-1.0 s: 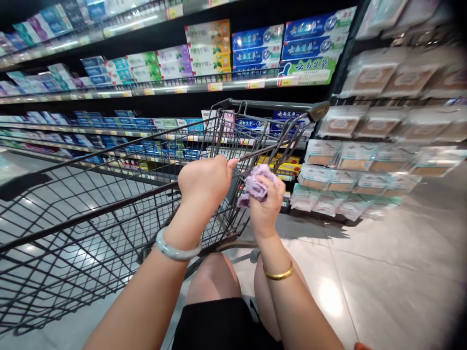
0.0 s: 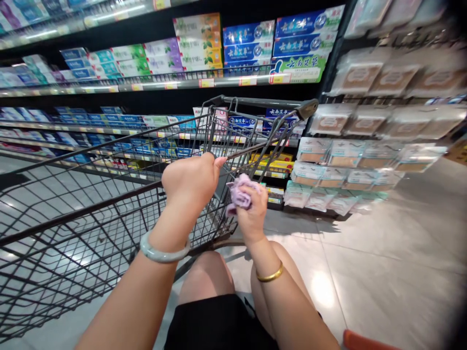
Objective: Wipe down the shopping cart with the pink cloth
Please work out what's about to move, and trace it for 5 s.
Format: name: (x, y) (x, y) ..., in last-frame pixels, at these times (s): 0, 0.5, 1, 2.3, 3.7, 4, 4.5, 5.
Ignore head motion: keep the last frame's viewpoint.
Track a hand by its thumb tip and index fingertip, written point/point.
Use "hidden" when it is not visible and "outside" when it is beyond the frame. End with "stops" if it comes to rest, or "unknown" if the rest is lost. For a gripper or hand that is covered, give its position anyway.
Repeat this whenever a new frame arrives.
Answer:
pink cloth: (242, 193) (252, 191) (250, 195) (226, 208) (219, 213) (229, 207) (212, 220) (207, 223)
left hand: (224, 158)/(205, 171) (223, 158)/(205, 170) (223, 158)/(204, 170) (215, 162)/(203, 169) (191, 210)/(195, 197) (189, 229)/(179, 216) (187, 223)/(167, 204) (187, 223)/(167, 205)
right hand: (241, 200)/(239, 190) (248, 199)/(249, 190) (251, 198)/(255, 189) (224, 213)/(221, 208) (222, 218)/(217, 212) (227, 217)/(222, 210) (216, 225)/(210, 219) (212, 227)/(205, 221)

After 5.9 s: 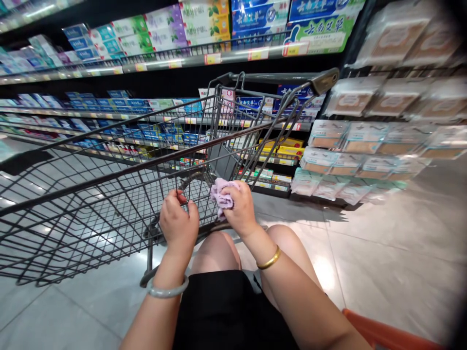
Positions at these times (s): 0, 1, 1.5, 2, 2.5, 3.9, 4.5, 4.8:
pink cloth: (223, 195) (216, 211) (220, 216) (225, 210) (233, 205) (244, 156) (220, 166) (216, 169)
dark wire shopping cart: (160, 170) (154, 172) (154, 170) (156, 169) (155, 169) (148, 183) stops
left hand: (190, 203)/(182, 193) (187, 202)/(177, 191) (184, 201)/(174, 190) (185, 201)/(175, 190) (185, 202)/(175, 190) (209, 205)/(189, 191) (226, 205)/(222, 186) (215, 212)/(214, 193)
right hand: (223, 204)/(217, 196) (217, 215)/(212, 213) (224, 216)/(217, 215) (230, 215)/(222, 212) (239, 207)/(229, 200) (240, 161)/(238, 152) (222, 172)/(216, 161) (220, 173)/(216, 163)

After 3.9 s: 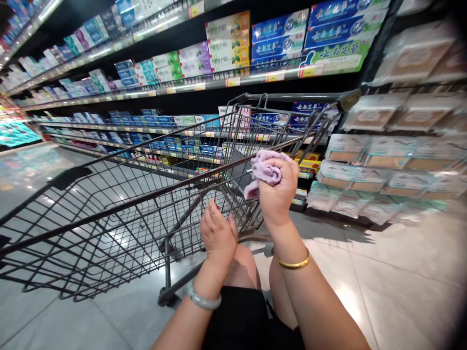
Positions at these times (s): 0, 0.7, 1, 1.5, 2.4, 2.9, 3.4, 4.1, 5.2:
pink cloth: (266, 170) (244, 178) (240, 181) (245, 180) (235, 190) (221, 198) (213, 199) (227, 189) (219, 185)
dark wire shopping cart: (179, 192) (179, 194) (183, 192) (190, 189) (180, 192) (182, 194) (173, 199) (168, 190) (182, 185)
left hand: (228, 214)/(211, 200) (244, 216)/(241, 197) (236, 222)/(236, 204) (190, 187)/(174, 201) (194, 186)/(177, 200) (187, 189)/(171, 205) (187, 187)/(169, 201) (197, 170)/(183, 181) (183, 178)/(163, 185)
right hand: (261, 175)/(260, 166) (245, 184)/(241, 175) (243, 186)/(241, 176) (244, 187)/(241, 179) (230, 197)/(228, 193) (212, 210)/(208, 203) (216, 204)/(212, 195) (225, 196)/(223, 188) (220, 194)/(218, 181)

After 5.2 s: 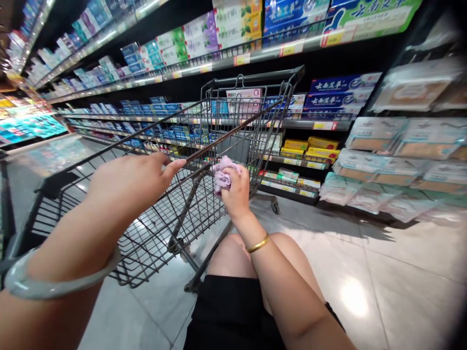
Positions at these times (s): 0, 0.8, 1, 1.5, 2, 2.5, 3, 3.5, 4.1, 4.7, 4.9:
pink cloth: (224, 174) (217, 187) (222, 185) (216, 180) (215, 181) (217, 183) (220, 186) (220, 191) (218, 189) (210, 194) (223, 191)
left hand: (184, 164)/(165, 172) (188, 165)/(169, 183) (189, 165)/(171, 181) (190, 166)/(172, 180) (198, 161)/(182, 176) (203, 159)/(187, 170) stops
right hand: (225, 183)/(223, 170) (217, 194)/(213, 183) (221, 190)/(220, 179) (215, 188)/(214, 175) (215, 189)/(215, 178) (218, 188)/(217, 177) (221, 192)/(222, 180) (221, 194)/(223, 184) (215, 194)/(217, 183) (207, 199)/(208, 186) (221, 195)/(223, 184)

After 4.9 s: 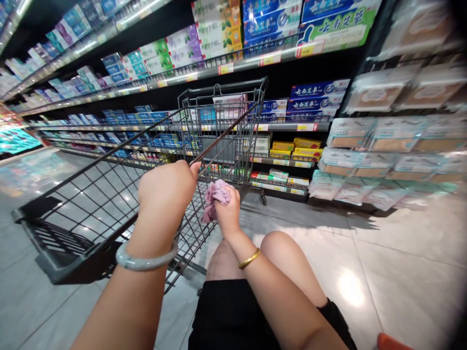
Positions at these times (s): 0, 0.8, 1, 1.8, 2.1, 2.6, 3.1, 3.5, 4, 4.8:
pink cloth: (216, 196) (218, 196) (220, 201) (224, 204) (219, 195) (210, 196) (208, 200) (214, 200) (206, 201) (207, 204)
left hand: (196, 166)/(182, 178) (196, 166)/(182, 178) (197, 166)/(182, 179) (197, 166)/(182, 179) (197, 166)/(181, 179) (196, 165)/(181, 178) (197, 165)/(182, 178) (197, 165)/(182, 177) (197, 165)/(181, 178) (189, 174)/(180, 177)
right hand: (214, 200)/(216, 189) (219, 200)/(220, 190) (221, 200)/(223, 190) (226, 202)/(229, 194) (221, 200)/(223, 190) (209, 200)/(212, 191) (207, 204)/(209, 195) (213, 203)/(213, 196) (203, 208)/(204, 197) (205, 212)/(204, 197)

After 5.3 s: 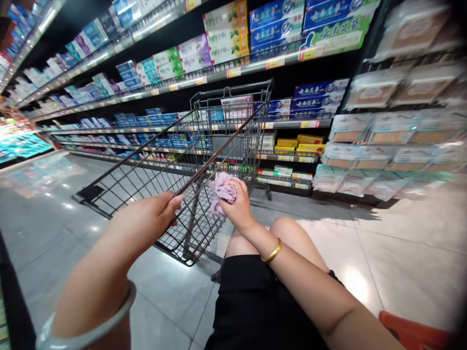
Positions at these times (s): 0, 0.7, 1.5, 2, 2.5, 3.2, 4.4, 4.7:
pink cloth: (223, 191) (200, 217) (201, 227) (212, 212) (212, 218) (210, 219) (209, 206) (219, 207)
dark wire shopping cart: (192, 171) (184, 177) (182, 176) (183, 174) (181, 174) (183, 173) (183, 166) (177, 166)
right hand: (221, 198)/(222, 185) (195, 231)/(196, 216) (197, 237)/(197, 224) (206, 227)/(206, 214) (210, 224)/(208, 214) (207, 226)/(204, 215) (210, 214)/(208, 202) (217, 215)/(220, 201)

